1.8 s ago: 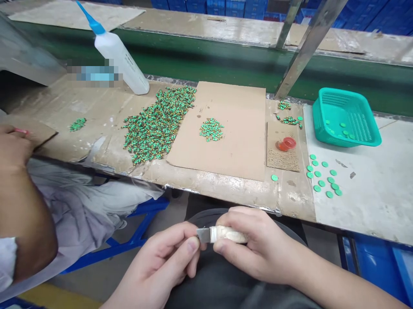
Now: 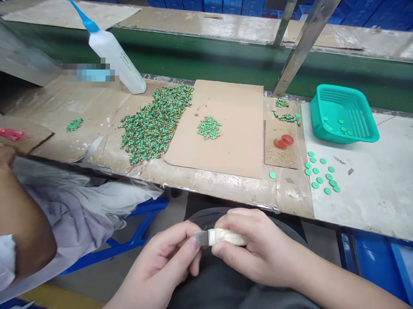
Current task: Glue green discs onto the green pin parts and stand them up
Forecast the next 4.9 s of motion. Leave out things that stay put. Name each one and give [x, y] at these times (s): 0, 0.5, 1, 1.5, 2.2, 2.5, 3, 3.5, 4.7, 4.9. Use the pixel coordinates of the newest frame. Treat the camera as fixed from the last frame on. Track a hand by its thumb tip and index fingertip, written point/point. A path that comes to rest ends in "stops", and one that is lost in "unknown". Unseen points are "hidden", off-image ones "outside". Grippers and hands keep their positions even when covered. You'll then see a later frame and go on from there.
small knife with white-wrapped handle: [221, 237] [228, 220] [221, 235] [221, 236] [229, 220] [223, 234] [227, 228] [224, 233] [226, 233] [231, 222]
left hand: [201, 235]/[197, 261] [206, 234]/[197, 256] [209, 233]/[198, 256] [211, 233]/[199, 255] [207, 234]/[195, 253] [206, 231]/[197, 251] [207, 231]/[197, 249] [203, 233]/[193, 250] [209, 232]/[205, 253] [209, 232]/[204, 253]
right hand: [211, 249]/[218, 252] [217, 232]/[222, 237] [211, 246]/[222, 252] [211, 247]/[221, 253] [218, 231]/[225, 237] [213, 244]/[224, 252] [219, 232]/[224, 238] [215, 241]/[223, 249] [215, 242]/[217, 248] [221, 231]/[224, 235]

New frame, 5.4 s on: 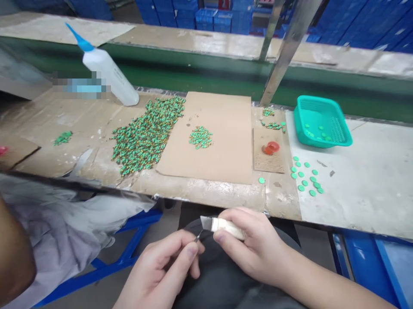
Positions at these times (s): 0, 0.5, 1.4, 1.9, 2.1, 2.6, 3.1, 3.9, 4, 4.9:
small knife with white-wrapped handle: [223, 227] [208, 142] [199, 171] [206, 180] [199, 191] [194, 198] [202, 203] [201, 202] [201, 203] [202, 206]
thin wooden stick with metal tip: [196, 241] [145, 191] [146, 193] [148, 214] [149, 220] [153, 232] [167, 232] [166, 233] [166, 233] [172, 230]
left hand: [197, 249]/[193, 275] [156, 197]/[166, 204] [174, 179]/[181, 181] unknown
right hand: [214, 239]/[217, 242] [199, 143]/[201, 143] [191, 168]/[199, 180] [210, 174]/[203, 185] [202, 188]/[193, 194] [204, 198]/[193, 200] [202, 210]/[197, 211] [214, 200]/[201, 205] [214, 201]/[201, 205] [209, 208]/[200, 207]

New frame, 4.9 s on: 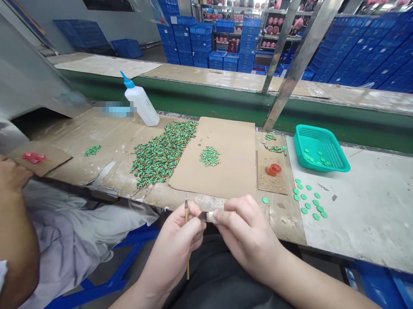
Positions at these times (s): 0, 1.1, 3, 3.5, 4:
small knife with white-wrapped handle: [214, 217] [216, 221] hidden [213, 128] [213, 128]
thin wooden stick with metal tip: [187, 238] [181, 242] hidden outside [399, 170]

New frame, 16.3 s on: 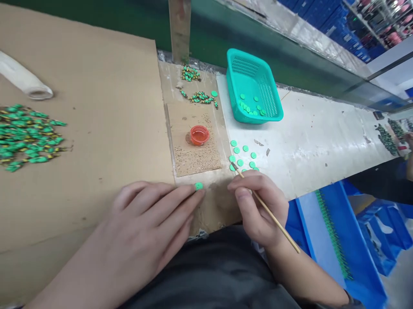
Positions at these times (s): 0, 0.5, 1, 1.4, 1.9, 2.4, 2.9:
thin wooden stick with metal tip: [265, 206] [216, 214] [223, 231] [239, 235] [251, 272] [242, 269] [252, 257]
green disc: [199, 185] [201, 196] [203, 207] [202, 211] hidden hidden hidden
green and gold pin part: hidden hidden hidden outside hidden [166, 282] [184, 254]
left hand: [188, 216]/[205, 195] [139, 272]/[166, 267] outside outside unknown
right hand: [238, 189]/[231, 195] [202, 196]/[196, 207] [199, 216]/[203, 218] [212, 213]/[211, 220] [203, 247]/[199, 265] [185, 263]/[183, 272] [202, 247]/[198, 251]

